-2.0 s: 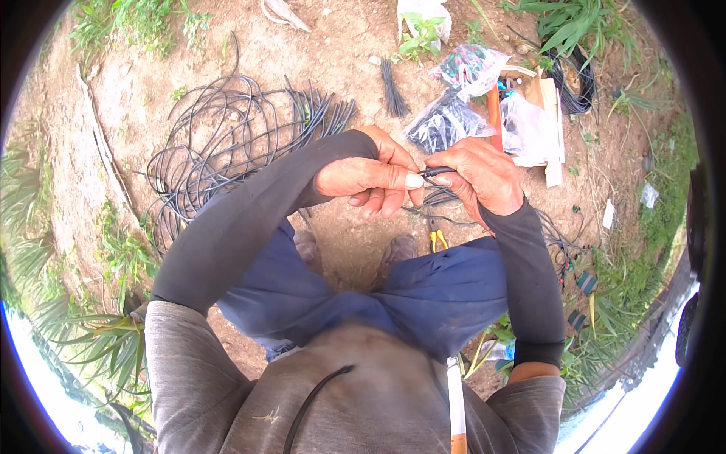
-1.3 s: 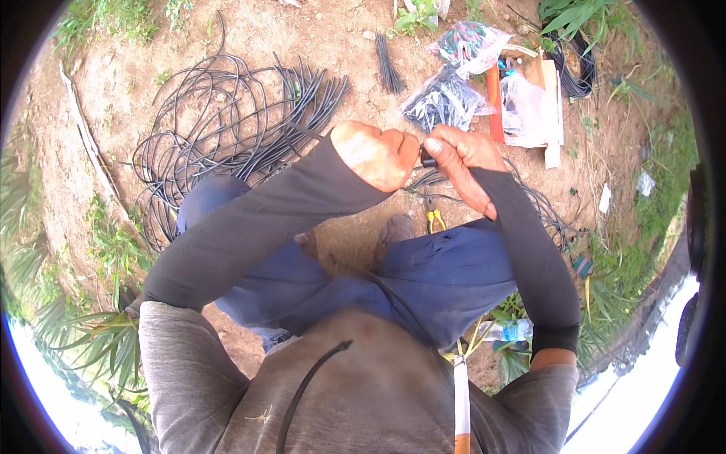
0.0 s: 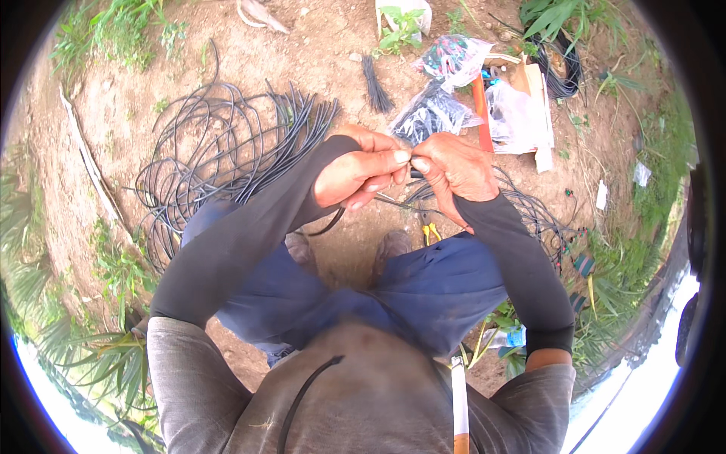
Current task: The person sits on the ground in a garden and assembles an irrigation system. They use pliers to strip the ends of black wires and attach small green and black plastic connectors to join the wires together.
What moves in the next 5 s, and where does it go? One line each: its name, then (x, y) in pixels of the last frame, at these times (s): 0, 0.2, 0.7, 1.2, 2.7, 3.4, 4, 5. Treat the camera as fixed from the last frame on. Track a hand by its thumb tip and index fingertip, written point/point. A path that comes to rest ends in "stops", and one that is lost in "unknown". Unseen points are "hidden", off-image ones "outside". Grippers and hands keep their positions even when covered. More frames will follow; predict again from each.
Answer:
black irrigation tube with end fitting: (330, 225) (329, 219) (399, 177) (415, 147) (411, 193) (376, 210) (373, 211) (382, 211)
green, black and orange sprinkler head: hidden hidden hidden hidden (496, 91) (492, 103) (487, 122) (474, 133)
left hand: (405, 153)/(397, 183) (404, 144)/(403, 173) (387, 124)/(385, 145) (357, 124)/(355, 149) (425, 99)/(422, 121) (436, 110)/(429, 139) (431, 125)/(419, 124) (426, 142)/(424, 139)
right hand: (420, 159)/(419, 163) (418, 152)/(418, 151) (465, 91)/(460, 82) (452, 76)/(450, 70) (499, 99)/(496, 88) (483, 110)/(492, 81) (465, 128)/(468, 115) (453, 137)/(455, 125)

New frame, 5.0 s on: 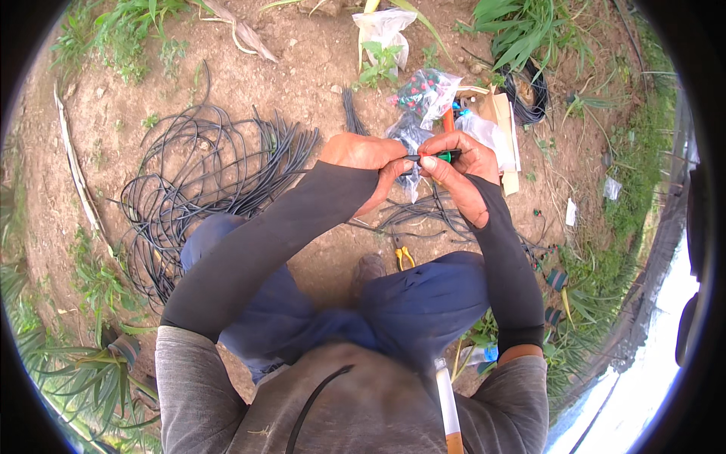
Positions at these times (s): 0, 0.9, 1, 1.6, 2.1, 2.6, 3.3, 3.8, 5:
black irrigation tube with end fitting: (363, 226) (346, 223) (346, 223) (346, 222) (360, 223) stops
green, black and orange sprinkler head: (444, 157) (445, 150) (445, 154) (439, 170) (432, 170) (432, 162) (436, 155) (437, 144) (443, 133)
left hand: (402, 166)/(400, 163) (412, 165)/(404, 181) (410, 167)/(403, 177) (403, 168)/(395, 177) (395, 176)/(391, 173) (394, 172)/(394, 165) (402, 166)/(397, 166) (403, 161)/(399, 154) (417, 169)/(418, 166)
right hand: (425, 160)/(427, 151) (432, 155)/(426, 153) (431, 157)/(425, 155) (415, 174)/(417, 165) (409, 174)/(411, 168) (419, 161)/(411, 156) (419, 164)/(417, 159) (433, 146)/(425, 144) (428, 153)/(438, 110)

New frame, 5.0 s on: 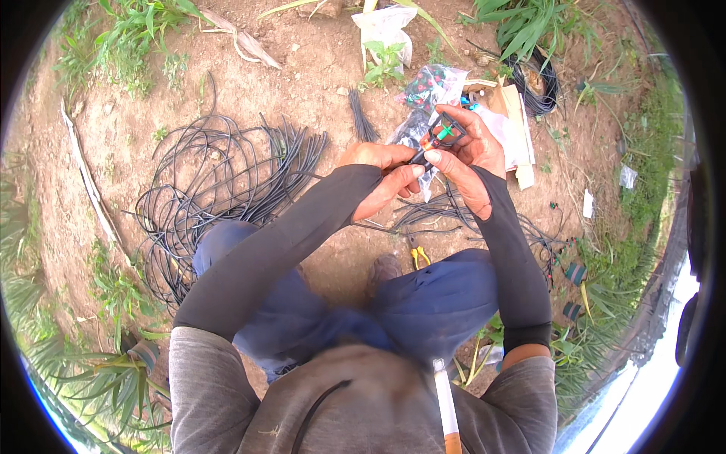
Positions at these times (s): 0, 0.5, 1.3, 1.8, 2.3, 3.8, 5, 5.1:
black irrigation tube with end fitting: (370, 227) (376, 229) (378, 230) (379, 230) (379, 228) (372, 229) (404, 160) (420, 146)
green, black and orange sprinkler head: (446, 132) (446, 129) (447, 138) (442, 125) (436, 121) (430, 112) (462, 129) (503, 109)
left hand: (421, 171)/(424, 166) (421, 170)/(422, 158) (419, 176)/(422, 153) (423, 175)/(427, 163) (428, 170)/(432, 169) (418, 157)/(424, 158) (415, 168)/(418, 142) (417, 172)/(419, 149)
right hand: (430, 154)/(439, 108) (438, 152)/(437, 115) (435, 158)/(436, 130) (434, 150)/(437, 124) (432, 146)/(435, 109) (441, 146)/(446, 110) (446, 146)/(445, 127) (490, 125)/(487, 112)

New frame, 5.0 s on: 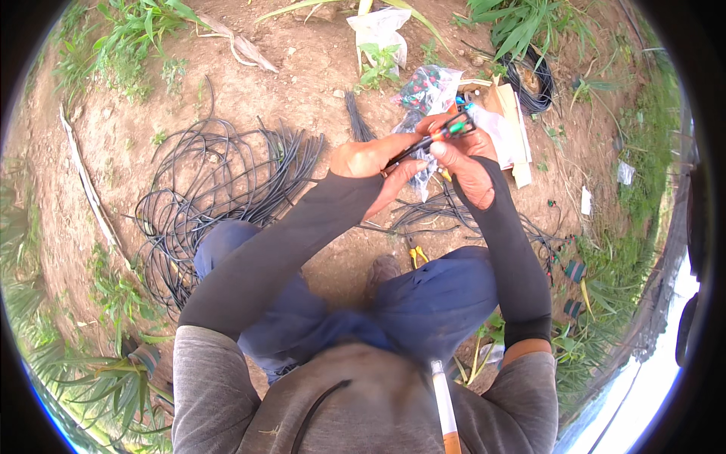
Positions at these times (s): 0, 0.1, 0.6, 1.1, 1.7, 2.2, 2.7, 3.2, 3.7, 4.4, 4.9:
black irrigation tube with end fitting: (399, 159) (415, 144) (513, 212) (464, 229) (505, 235) hidden hidden hidden hidden hidden hidden
green, black and orange sprinkler head: (456, 127) (497, 106) (651, 241) (547, 270) (559, 257) hidden hidden hidden hidden hidden hidden
black irrigation tube: hidden hidden hidden hidden hidden hidden hidden hidden hidden (271, 186) (326, 173)
left hand: (411, 166)/(413, 141) (413, 170)/(415, 147) (371, 210)/(375, 202) (327, 215)/(332, 214) (454, 238)/(463, 216) (300, 170)/(297, 148) (295, 180)/(287, 176) (304, 172)/(298, 165) (306, 174)/(305, 164) (284, 154)/(281, 161) (357, 126)/(368, 122)
right hand: (440, 143)/(440, 125) (483, 122)/(481, 109) (652, 244)/(650, 236) (544, 267)/(544, 268) (560, 273)/(564, 272) (431, 203)/(432, 196) (414, 202)/(417, 194) (413, 206)/(415, 199) (463, 169)/(464, 162) (460, 145)/(461, 139) (470, 161)/(468, 158)

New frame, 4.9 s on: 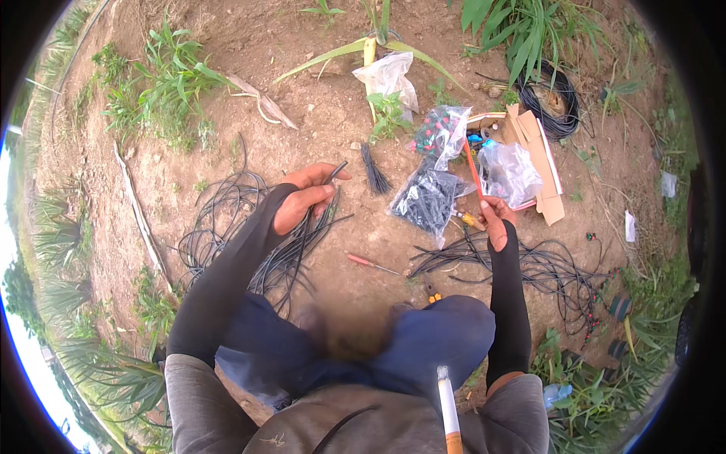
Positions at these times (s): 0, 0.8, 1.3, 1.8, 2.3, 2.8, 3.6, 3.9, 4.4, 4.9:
black irrigation tube: (309, 227) (280, 272) (278, 267) (291, 269) (409, 204) (478, 223) (263, 172) (273, 144) (274, 159) (274, 159)
small black barbed connector: hidden (355, 225) (364, 214) (374, 194) (592, 162) hidden hidden hidden (370, 165) (360, 171)
left hand: (332, 185)/(348, 178) (328, 231)/(354, 235) (335, 207)/(357, 215) (354, 193)/(372, 160) (337, 241)/(356, 237) (280, 174)/(299, 154) (323, 159)/(326, 143) (353, 187)/(362, 157) (345, 176)/(349, 158) (351, 185)/(353, 166)
right hand: (484, 203)/(483, 199) (361, 239)/(366, 223) (374, 216)/(374, 207) (385, 203)/(378, 188) (601, 166)/(595, 157) (663, 191)/(659, 188) (325, 216)/(316, 206) (365, 185)/(362, 176) (374, 181)/(376, 163) (371, 184)/(370, 170)

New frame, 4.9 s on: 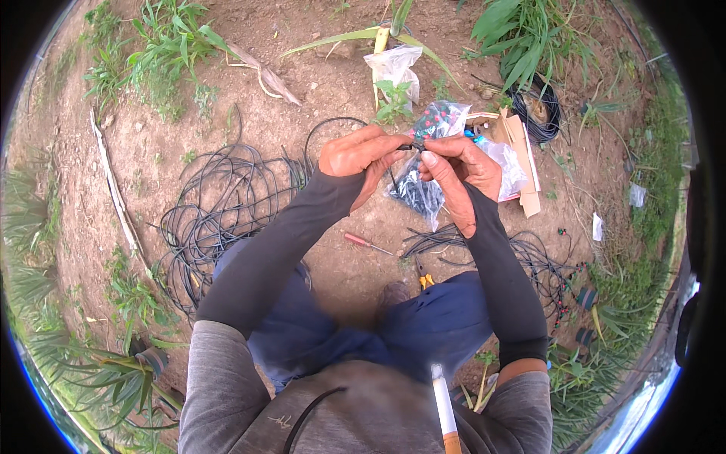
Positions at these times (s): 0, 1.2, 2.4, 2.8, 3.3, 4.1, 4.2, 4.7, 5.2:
black irrigation tube: (323, 123) (320, 125) (322, 135) (355, 124) (384, 121) (327, 119) (324, 121) stops
small black barbed connector: (417, 145) (410, 161) (399, 146) (375, 142) (373, 141) (409, 136) (410, 137) (408, 148) (411, 152)
yellow-handled pliers: (425, 279) (425, 279) (425, 279) (425, 279) (429, 276) (459, 180) (436, 180) (397, 186) (396, 184)
left hand: (399, 158)/(407, 140) (395, 167)/(404, 156) (386, 158)/(388, 163) (365, 150)/(368, 154) (366, 148)/(369, 153) (399, 147)/(410, 157) (400, 146)/(411, 157) (399, 154)/(410, 167) (403, 158)/(412, 172)
right hand: (426, 159)/(427, 146) (420, 171)/(419, 164) (436, 186)/(429, 177) (441, 278)/(439, 272) (423, 314)/(423, 311) (464, 211)/(456, 191) (443, 207)/(443, 184) (432, 214)/(433, 193) (425, 232)/(433, 183)

